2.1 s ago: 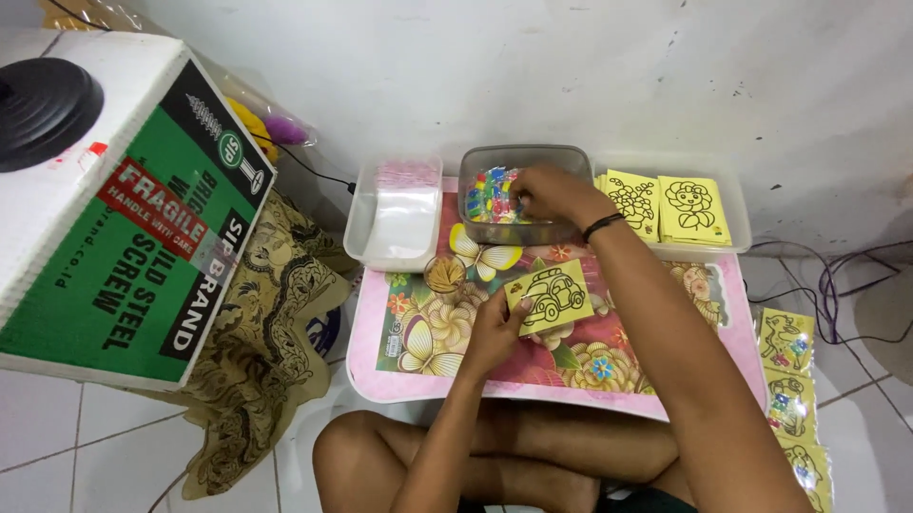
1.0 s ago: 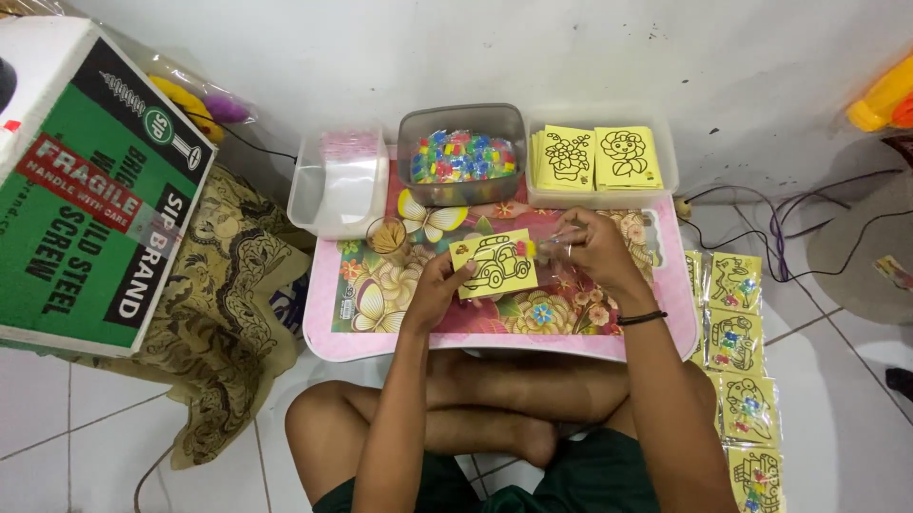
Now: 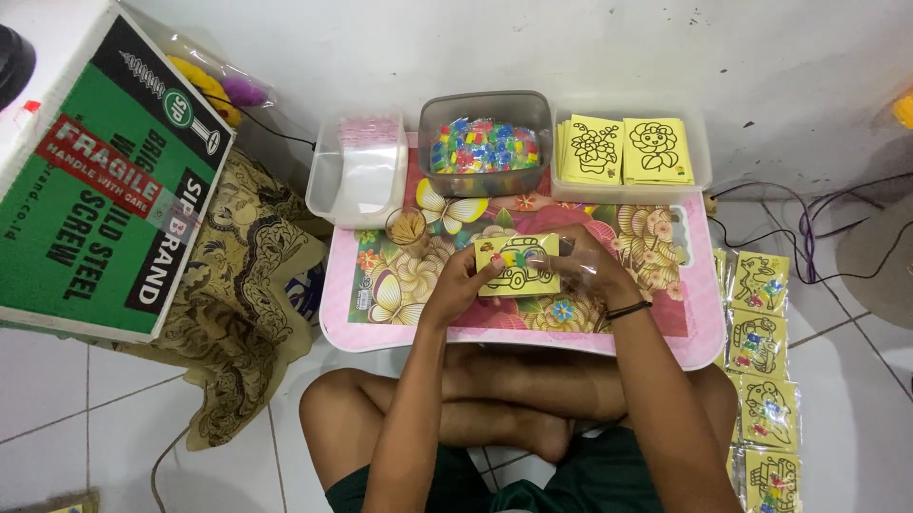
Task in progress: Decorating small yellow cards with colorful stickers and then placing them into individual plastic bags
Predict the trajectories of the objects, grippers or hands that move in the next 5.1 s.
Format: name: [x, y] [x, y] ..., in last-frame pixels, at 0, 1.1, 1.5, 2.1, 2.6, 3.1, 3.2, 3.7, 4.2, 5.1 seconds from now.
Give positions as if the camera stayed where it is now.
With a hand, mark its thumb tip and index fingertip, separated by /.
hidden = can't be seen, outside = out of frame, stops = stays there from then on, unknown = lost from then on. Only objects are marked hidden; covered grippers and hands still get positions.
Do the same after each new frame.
yellow car card in a clear bag: [516, 265] [514, 255] [506, 245] [516, 233] [517, 233] [506, 250] [505, 251] [505, 249] [500, 238] [504, 254]
small colorful sticker packet: [516, 259] [505, 245] [496, 235] hidden hidden hidden hidden [494, 237] [487, 233] [493, 244]
wooden toothpick: hidden hidden hidden hidden hidden [423, 228] [422, 226] [468, 206] [606, 230] [567, 242]
left hand: [502, 264]/[502, 263] [488, 251]/[498, 252] [483, 244]/[491, 242] [479, 245]/[488, 234] [482, 246]/[492, 243] [485, 252]/[494, 257] [485, 250]/[489, 259] [483, 245]/[489, 243] [477, 240]/[483, 237] [482, 247]/[490, 247]
right hand: [531, 269]/[530, 257] [578, 210]/[571, 224] [633, 203]/[620, 208] [436, 247]/[419, 231] [421, 247]/[412, 243] [431, 230]/[420, 229] [428, 228]/[419, 227] [471, 201]/[471, 200] [609, 234]/[619, 239] [573, 241]/[569, 240]

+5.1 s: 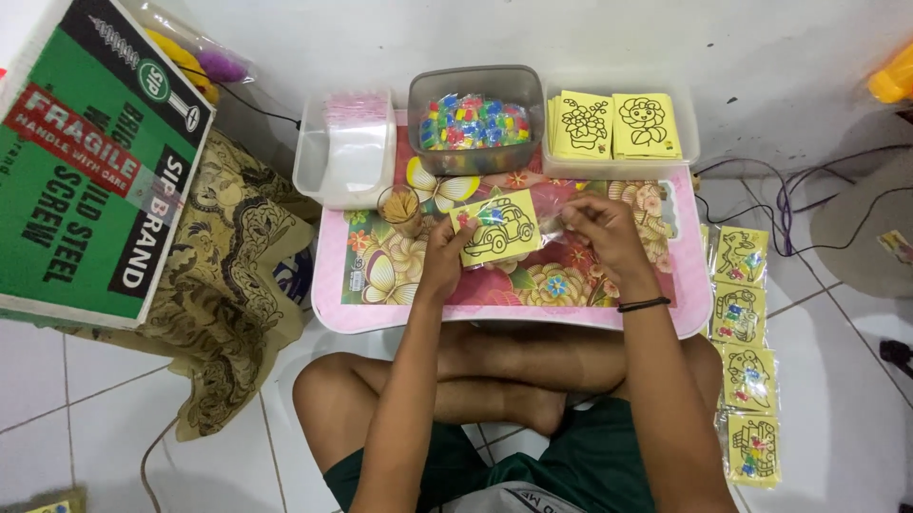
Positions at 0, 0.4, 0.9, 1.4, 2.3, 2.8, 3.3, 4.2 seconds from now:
yellow car card in a clear bag: [496, 228] [497, 228] [497, 229] [500, 228] [495, 218] [524, 233] [515, 251] [524, 253]
small colorful sticker packet: [485, 218] [485, 217] [488, 219] [490, 218] [485, 210] [520, 243] [512, 262] [526, 263]
left hand: [474, 221]/[482, 221] [470, 218]/[477, 220] [474, 219]/[481, 223] [478, 219]/[484, 219] [466, 216]/[472, 217] [482, 224]/[488, 205] [490, 231]/[473, 190] [490, 225]/[492, 216]
right hand: [565, 212]/[561, 211] [589, 194]/[584, 194] [542, 221]/[543, 217] [537, 228]/[540, 216] [629, 183]/[571, 183] [556, 210]/[568, 174] [538, 221]/[539, 193] [545, 224]/[548, 225]

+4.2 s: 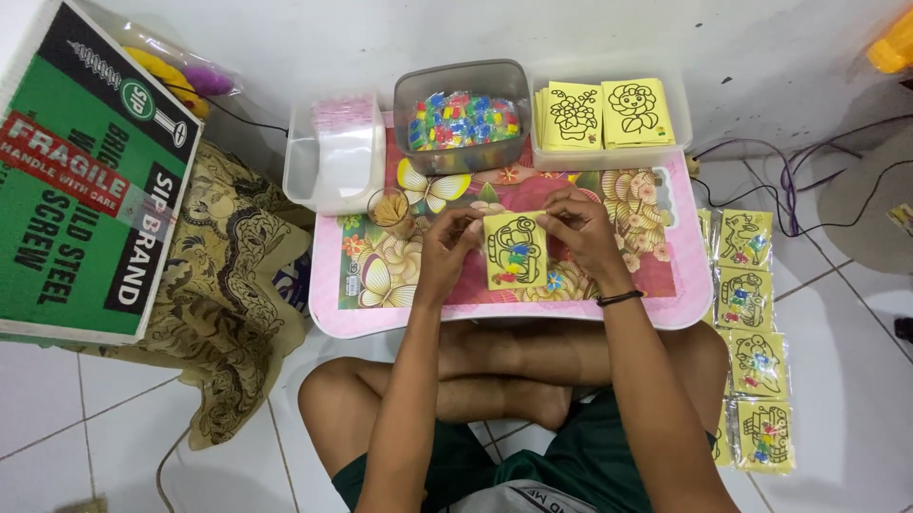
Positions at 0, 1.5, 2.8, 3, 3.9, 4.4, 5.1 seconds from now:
yellow car card in a clear bag: [515, 251] [542, 231] [825, 258] [814, 260] [719, 229] [710, 223] [710, 223]
small colorful sticker packet: [518, 261] [538, 242] [767, 269] [756, 270] [695, 241] hidden hidden
right hand: [535, 221]/[539, 221] [547, 206]/[546, 198] [797, 268]/[812, 249] [794, 274]/[804, 251] [716, 241]/[710, 226] [672, 248]/[670, 241] [749, 162]/[744, 157]

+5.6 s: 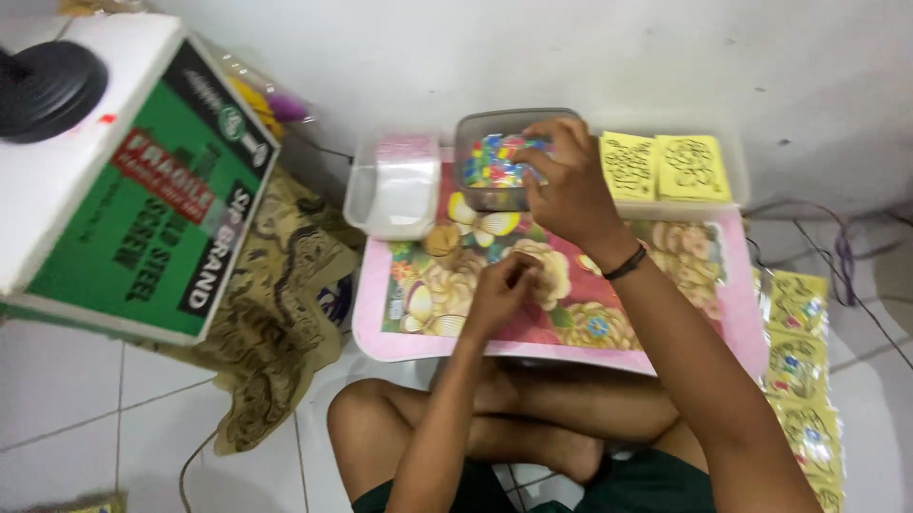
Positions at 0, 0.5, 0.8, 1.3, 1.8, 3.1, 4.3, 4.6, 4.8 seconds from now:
clear plastic bag: hidden [401, 178] [395, 177] [406, 162] [503, 201] [552, 282] [542, 298] [542, 291] [544, 290]
left hand: [535, 273]/[543, 270] [535, 274]/[541, 272] [538, 278]/[543, 269] [532, 273]/[542, 263] [511, 246]/[535, 256] [551, 274]/[554, 280] stops
right hand: [526, 175]/[513, 165] [414, 197]/[412, 190] [419, 198]/[421, 195] [415, 174]/[403, 166] [529, 206]/[530, 196] [571, 270]/[596, 221] [664, 215]/[667, 210] [671, 171]/[670, 147] [644, 193]/[643, 153]

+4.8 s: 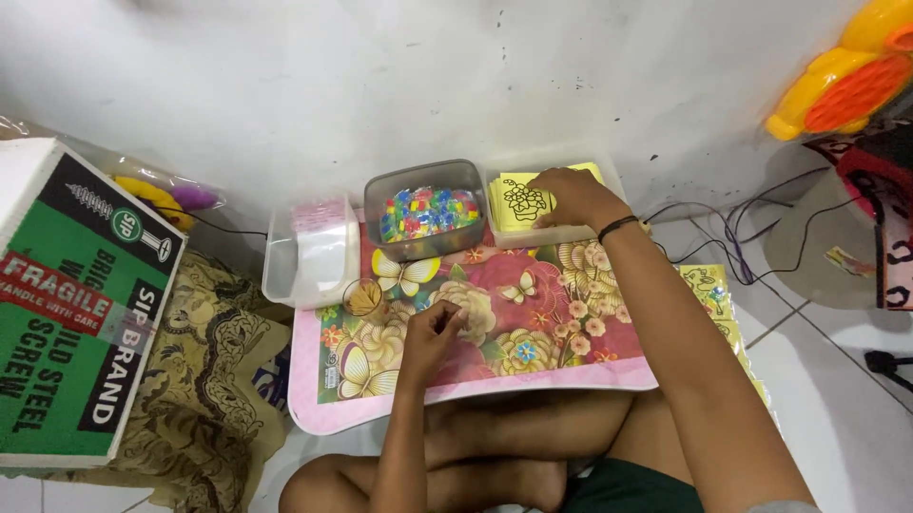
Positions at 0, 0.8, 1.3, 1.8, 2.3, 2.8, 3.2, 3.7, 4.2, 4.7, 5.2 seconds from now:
clear plastic bag: [461, 332] [463, 331] [462, 329] [463, 326] [457, 332] [458, 336] [459, 339] [459, 354] [471, 342] stops
yellow smiling flower card: [585, 175] [585, 175] [570, 187] [577, 161] [528, 250] [512, 260] [501, 275] [491, 295] [479, 320] [471, 340] [470, 341]
right hand: [538, 224]/[531, 190] [537, 203]/[530, 188] [557, 212]/[571, 179] [605, 161]/[595, 152] [558, 243]/[552, 237] [530, 266]/[545, 237] [522, 272]/[529, 244] [514, 281]/[513, 256] [506, 289]/[496, 284] [496, 306]/[489, 308] [492, 308]/[486, 302]

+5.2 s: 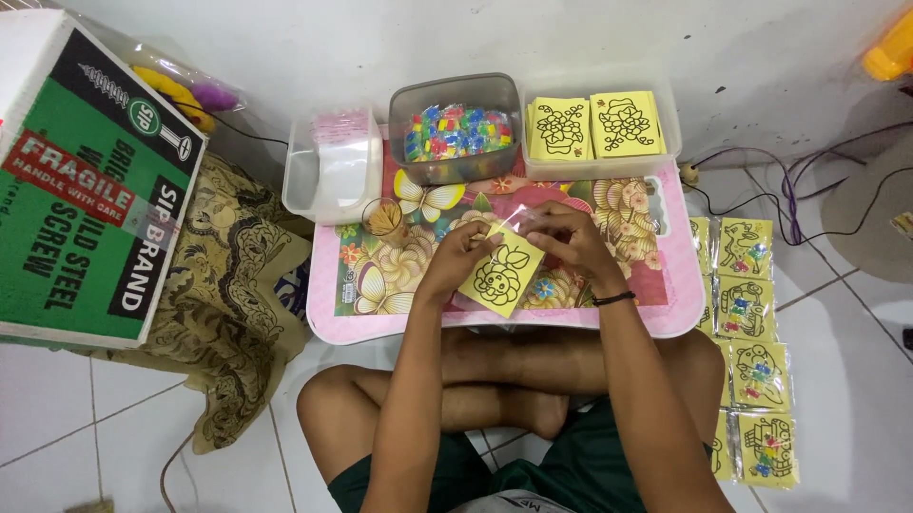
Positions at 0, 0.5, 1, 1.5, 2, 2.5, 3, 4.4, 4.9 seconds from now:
clear plastic bag: [501, 268] [499, 277] [514, 230] [496, 224] [494, 221] [494, 228] [488, 233] [500, 235] [497, 239]
yellow smiling flower card: [501, 271] [496, 280] [504, 233] [482, 230] [475, 230] [479, 237] [479, 237] [476, 243] [477, 245]
small colorful sticker packet: hidden hidden hidden hidden hidden hidden [457, 119] [554, 220] [527, 222]
left hand: [497, 240]/[494, 240] [495, 236]/[498, 237] [477, 237]/[487, 226] [469, 246]/[472, 227] [459, 242]/[461, 234] [470, 249]/[468, 244] [467, 250]/[466, 247] stops
right hand: [527, 239]/[521, 233] [521, 253]/[514, 244] [542, 214]/[536, 204] [545, 215]/[543, 229] [582, 164]/[571, 160] [464, 126]/[468, 120] [457, 121]/[456, 116] [572, 211]/[569, 203] [546, 213]/[548, 206]

